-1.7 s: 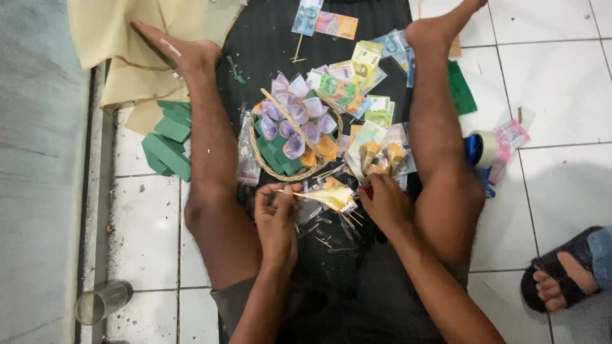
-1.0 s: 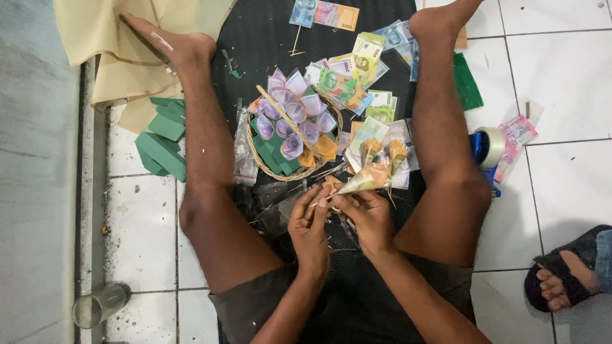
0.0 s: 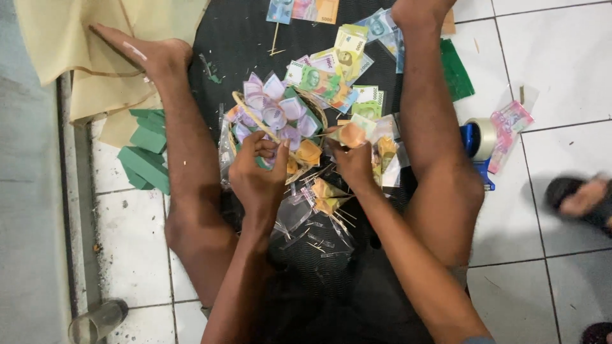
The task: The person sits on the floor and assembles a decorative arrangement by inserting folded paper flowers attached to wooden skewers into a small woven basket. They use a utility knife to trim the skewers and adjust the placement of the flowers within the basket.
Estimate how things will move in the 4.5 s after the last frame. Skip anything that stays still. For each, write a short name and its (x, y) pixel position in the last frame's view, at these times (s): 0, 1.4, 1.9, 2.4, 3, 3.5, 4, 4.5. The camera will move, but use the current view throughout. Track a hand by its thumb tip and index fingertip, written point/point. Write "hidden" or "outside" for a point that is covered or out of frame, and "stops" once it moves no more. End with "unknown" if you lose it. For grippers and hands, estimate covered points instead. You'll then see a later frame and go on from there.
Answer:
orange paper flower on skewer: (351, 135) (322, 162) (320, 160) (324, 162) (312, 163) (309, 163) stops
left hand: (284, 144)/(266, 134) (232, 158)/(221, 140) stops
right hand: (328, 139)/(326, 131) (314, 160)/(315, 150) (313, 157)/(319, 145) (320, 154)/(313, 149) (305, 155)/(305, 154) stops

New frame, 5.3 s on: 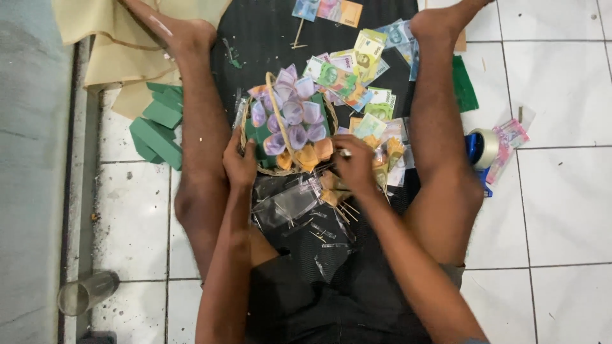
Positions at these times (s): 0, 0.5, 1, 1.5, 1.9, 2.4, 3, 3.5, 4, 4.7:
red utility knife: (366, 194) (364, 194) (410, 167) (422, 185) (426, 207) (384, 227) (361, 175) (381, 171) stops
orange paper flower on skewer: (368, 147) (368, 147) (367, 150) (377, 131) (347, 133) (305, 205) (335, 201) (372, 197) (401, 144) (341, 140)
left hand: (250, 139)/(238, 125) (246, 159)/(227, 146) (355, 181)/(356, 167) (372, 167)/(372, 159) (399, 175)/(397, 171) (342, 217)/(342, 207) (327, 233)/(333, 231) (347, 208)/(352, 203) (296, 178)/(298, 178) (258, 141)/(239, 126)
right hand: (331, 147)/(329, 145) (356, 194)/(369, 184) (418, 158)/(423, 146) (417, 157)/(416, 158) (400, 189)/(396, 183) (357, 218)/(357, 223) (362, 189)/(369, 174) (349, 209)/(355, 208) (376, 146)/(378, 135) (330, 133)/(328, 120)

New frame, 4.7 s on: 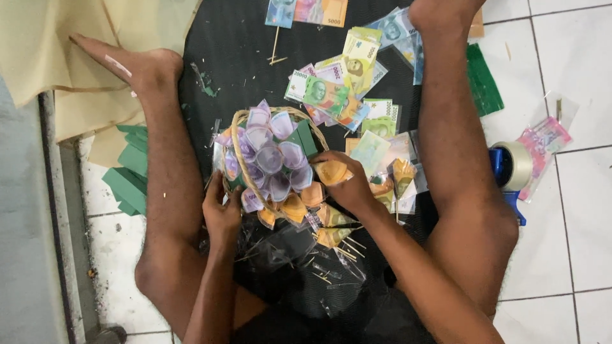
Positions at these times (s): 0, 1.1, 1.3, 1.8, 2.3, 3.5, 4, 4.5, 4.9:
small woven basket with paper flowers: (274, 164) (273, 162) (273, 161) (275, 161) (267, 160) (270, 157) (273, 134) (259, 165) (270, 165)
orange paper flower on skewer: (333, 173) (327, 172) (324, 170) (316, 170) (296, 174) (303, 193) stops
left hand: (238, 186)/(215, 170) (239, 185)/(219, 168) (240, 184)/(219, 167) (239, 185)/(219, 167) (237, 184)/(217, 168) (238, 196)/(219, 185) (229, 148)/(216, 133) (248, 153)/(227, 137) (245, 153)/(242, 141)
right hand: (316, 174)/(312, 159) (312, 172)/(309, 160) (314, 167)/(316, 160) (311, 158)/(313, 163) (307, 160)/(312, 159) (412, 183)/(408, 179) (397, 202)/(402, 203) (406, 199)/(407, 199) (381, 207)/(383, 201)

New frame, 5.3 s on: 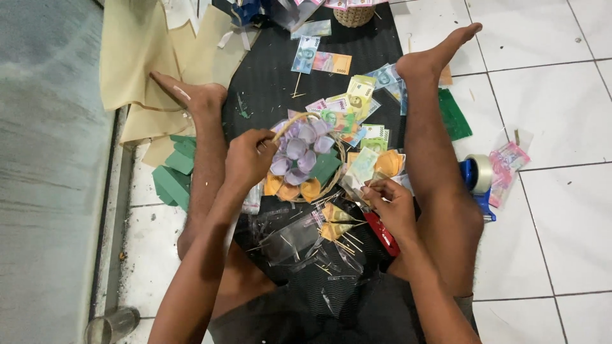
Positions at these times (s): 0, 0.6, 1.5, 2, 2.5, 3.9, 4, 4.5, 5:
small woven basket with paper flowers: (301, 161) (304, 161) (302, 138) (326, 147) (336, 167) (335, 205) (334, 184) (319, 171) (311, 168)
yellow-orange paper flower on skewer: (387, 165) (372, 171) (383, 166) (387, 166) (390, 163) (400, 168) (402, 159) (408, 160) (415, 165)
left hand: (271, 144)/(274, 134) (290, 135)/(287, 129) (287, 85)/(287, 63) (310, 87)/(315, 63) (334, 117)/(341, 96) (324, 162)/(340, 143) (321, 156)/(335, 139) (304, 134)/(310, 123) (301, 146)/(307, 141)
right hand: (366, 190)/(367, 185) (359, 201)/(360, 196) (366, 196)/(366, 193) (368, 200)/(368, 193) (369, 196)/(372, 188) (491, 17)/(468, 32) (453, 7)/(468, 27) (451, 13)/(470, 45) (453, 12)/(470, 31)

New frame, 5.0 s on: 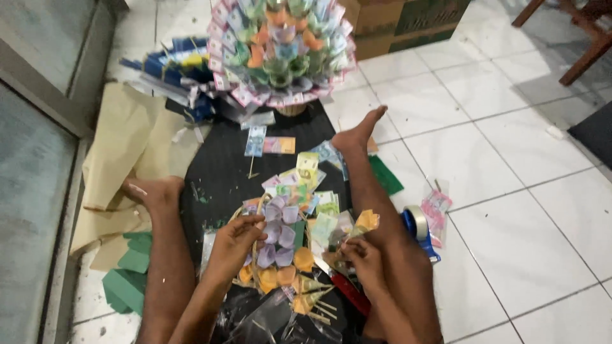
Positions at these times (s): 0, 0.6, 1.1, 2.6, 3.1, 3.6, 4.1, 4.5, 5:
small woven basket with paper flowers: (274, 244) (264, 246) (257, 247) stops
yellow-orange paper flower on skewer: (364, 224) (359, 224) (351, 221) (342, 257) (286, 289) (266, 326) (274, 343) outside outside
left hand: (262, 226)/(266, 220) (252, 236)/(256, 227) (240, 264)/(245, 259) (312, 310)/(305, 289) (170, 173)/(136, 177) (158, 216)/(171, 196) (257, 315)/(268, 313) (301, 314)/(308, 314) (326, 316)/(329, 313)
right hand: (361, 109)/(377, 118) (377, 106)/(375, 121) (384, 109)/(375, 118) (327, 285)/(327, 284) (319, 325)/(319, 320) (341, 298)/(342, 276) (345, 290)/(348, 276) (338, 299)/(331, 292) (326, 302)/(328, 306)

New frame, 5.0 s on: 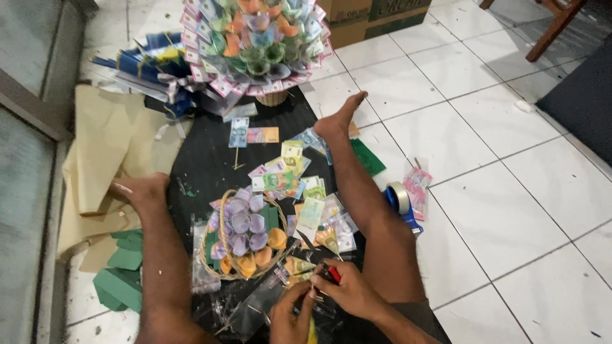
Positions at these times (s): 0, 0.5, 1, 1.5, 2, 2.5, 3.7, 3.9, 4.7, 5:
red utility knife: (330, 270) (355, 246) (351, 253) (377, 242) (354, 254) (355, 253) (365, 264) (370, 251) (379, 201) (330, 263)
yellow-orange paper flower on skewer: (311, 332) (328, 320) (344, 315) (348, 304) (345, 324) (338, 307) (345, 321) (340, 325) (328, 325) outside
left hand: (312, 290)/(315, 287) (321, 267)/(327, 278) (340, 259)/(350, 268) (342, 254)/(352, 261) (340, 269)/(350, 269) (338, 262)/(350, 268) (350, 278)/(352, 266) (350, 276)/(356, 275) (332, 271)/(330, 260) (303, 293)/(304, 275)
right hand: (310, 275)/(313, 279) (333, 256)/(344, 257) (331, 258)/(359, 249) (363, 232)/(374, 240) (331, 258)/(350, 251) (346, 242)/(361, 250) (344, 264)/(362, 254) (360, 248)/(368, 238) (356, 204)/(371, 214) (317, 249)/(327, 253)

